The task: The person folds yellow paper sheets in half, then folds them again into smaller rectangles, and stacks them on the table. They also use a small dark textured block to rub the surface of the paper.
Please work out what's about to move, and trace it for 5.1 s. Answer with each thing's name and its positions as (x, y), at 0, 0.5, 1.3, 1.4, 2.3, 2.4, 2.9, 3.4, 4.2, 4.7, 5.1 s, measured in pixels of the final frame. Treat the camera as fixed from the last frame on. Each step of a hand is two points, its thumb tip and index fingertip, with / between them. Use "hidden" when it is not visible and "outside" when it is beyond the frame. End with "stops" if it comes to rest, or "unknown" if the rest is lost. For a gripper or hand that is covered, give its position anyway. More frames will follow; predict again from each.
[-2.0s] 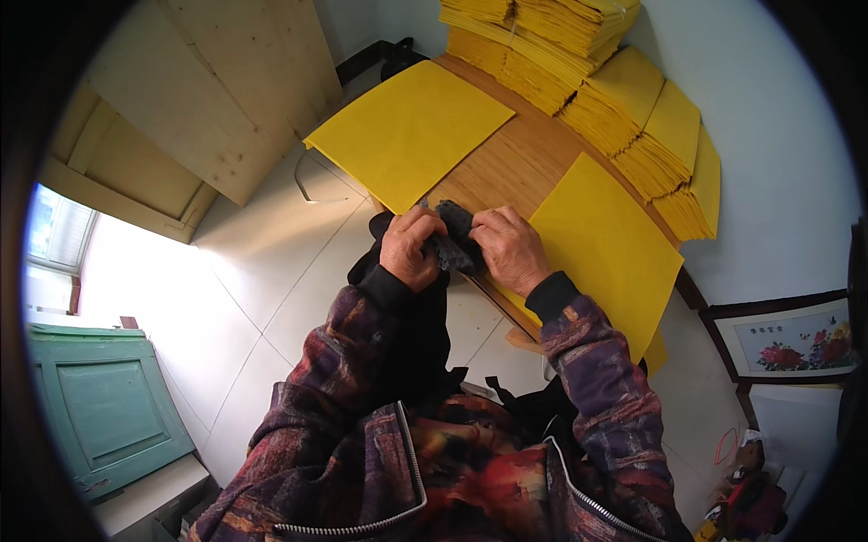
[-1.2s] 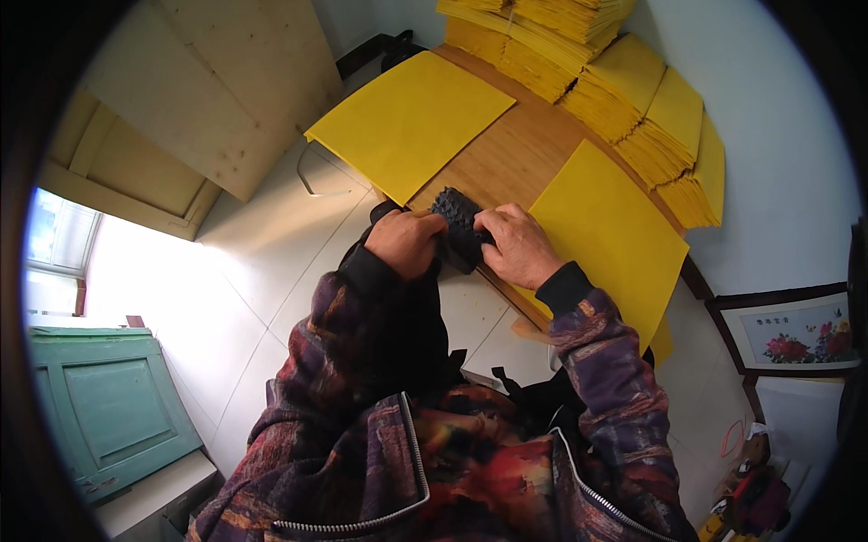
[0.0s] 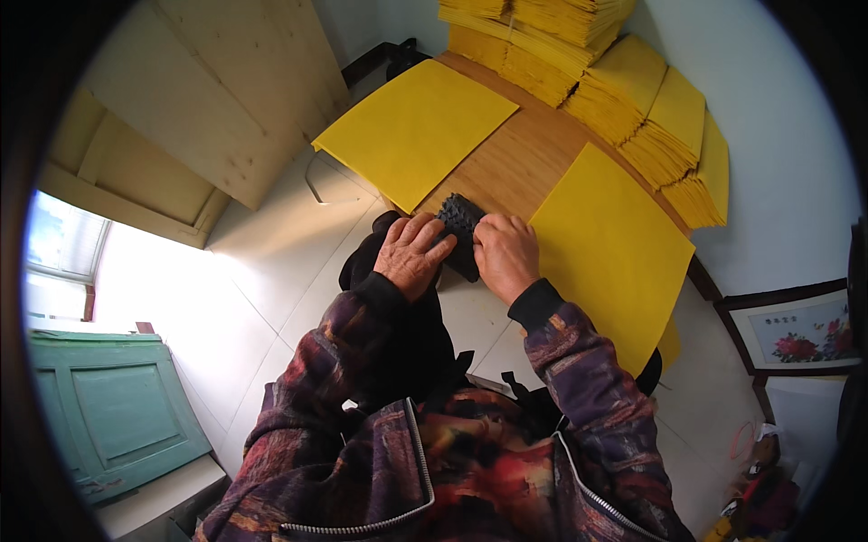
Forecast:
dark gray textured block: (460, 233) (468, 227) (479, 225) (475, 227) (476, 227) (471, 225) (454, 237) stops
left hand: (437, 259)/(454, 238) (447, 237)/(459, 232) (464, 212)/(468, 207) (467, 210)/(470, 205) (469, 213)/(469, 203) (462, 222)/(466, 207) (434, 257)/(416, 215) (438, 246)/(422, 225) (445, 248)/(434, 218) (447, 245)/(429, 223) (446, 238)/(430, 227)
right hand: (481, 245)/(481, 240) (486, 245)/(484, 239) (491, 229)/(494, 220) (490, 225)/(494, 222) (487, 227)/(501, 224) (482, 230)/(499, 225) (484, 243)/(486, 225) (488, 227)/(487, 219) (493, 215)/(489, 205) (480, 233)/(478, 221) (479, 248)/(479, 235)

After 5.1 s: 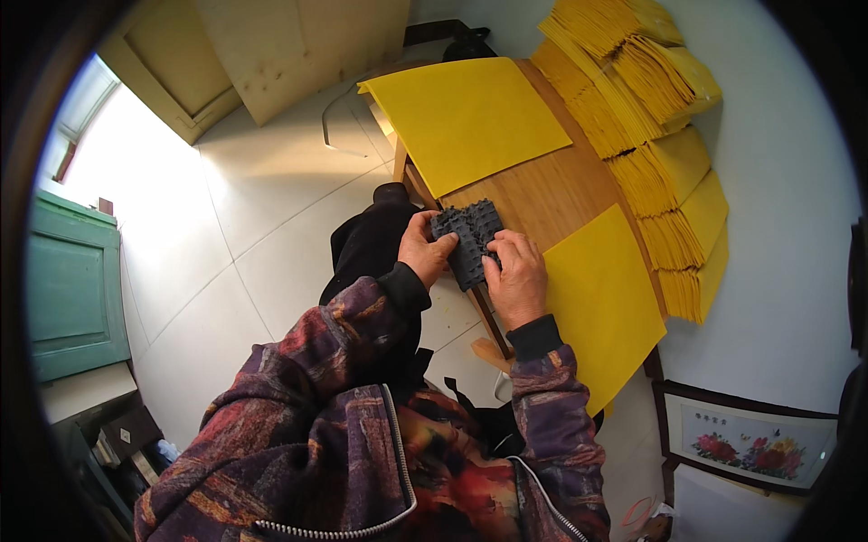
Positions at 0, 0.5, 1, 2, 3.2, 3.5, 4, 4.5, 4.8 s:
dark gray textured block: (469, 241) (466, 236) (471, 230) (473, 237) (481, 238) (480, 234) (507, 225) (538, 216) (524, 211)
left hand: (455, 235)/(441, 217) (449, 232)/(440, 214) (456, 217)/(447, 193) (451, 228)/(467, 229) (478, 219)/(482, 206) (469, 219)/(486, 210) (499, 210)/(505, 198) (521, 168)/(532, 176) (529, 192)/(533, 187)
right hand: (486, 259)/(492, 246) (478, 267)/(482, 253) (486, 256)/(479, 249) (485, 249)/(475, 245) (500, 242)/(506, 235) (498, 243)/(505, 240) (513, 232)/(521, 226) (551, 227)/(555, 227) (536, 224)/(538, 224)

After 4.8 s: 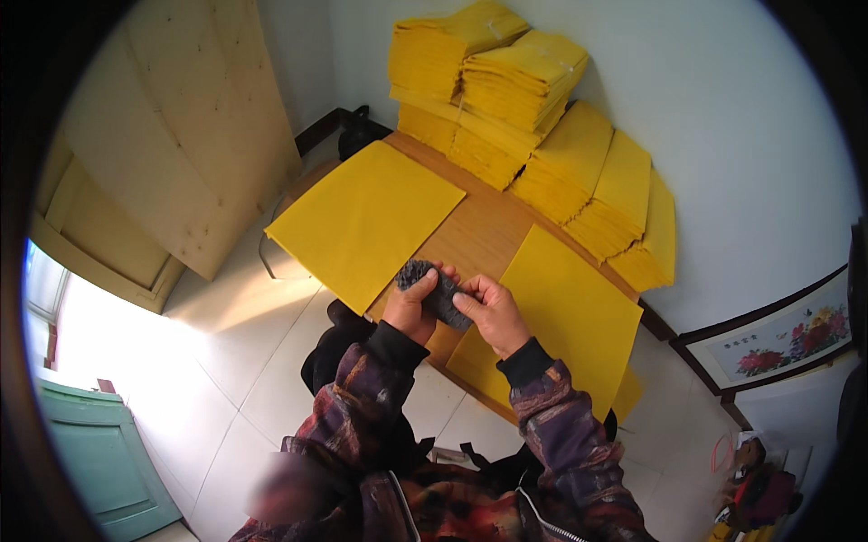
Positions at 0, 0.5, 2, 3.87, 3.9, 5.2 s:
dark gray textured block: (437, 293) (503, 215) (479, 190) stops
yellow paper sheet: (556, 325) (556, 325) (556, 325) (560, 341) (557, 341) (536, 337)
left hand: (434, 272)/(440, 261) (432, 264)/(429, 245) (419, 284)/(414, 265) (452, 396)/(481, 342) (451, 394)/(480, 340) (452, 285)/(449, 261)
right hand: (456, 295)/(459, 293) (518, 217)/(518, 218) (486, 214)/(490, 194) (603, 435)/(614, 415) (602, 435)/(614, 412) (605, 377)/(594, 365)

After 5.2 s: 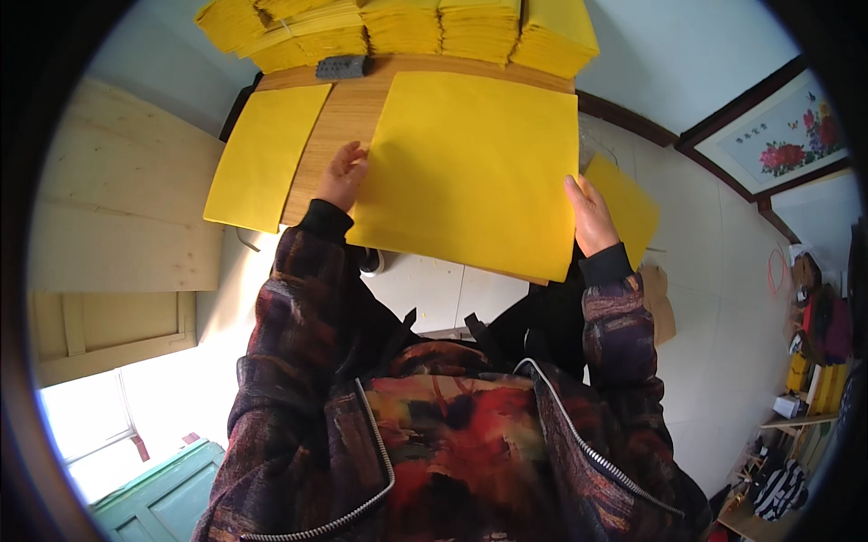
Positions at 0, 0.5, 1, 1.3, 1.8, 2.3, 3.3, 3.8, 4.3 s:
yellow paper sheet: (471, 169) (472, 168) (465, 176) (461, 182) (460, 179) (470, 160) (479, 145) stops
left hand: (361, 162)/(355, 144) (335, 215)/(363, 189) (342, 230)/(366, 204) (348, 235)/(367, 196) (357, 236)/(370, 198) (362, 199)/(366, 192) (363, 165)/(349, 173) (371, 169)/(359, 173) (361, 175)/(349, 166)
right hand: (567, 181)/(553, 174) (588, 235)/(576, 203) (572, 240)/(553, 218) (566, 249)/(553, 222) (560, 249)/(557, 228) (570, 223)/(565, 219) (563, 221)/(569, 233) stops

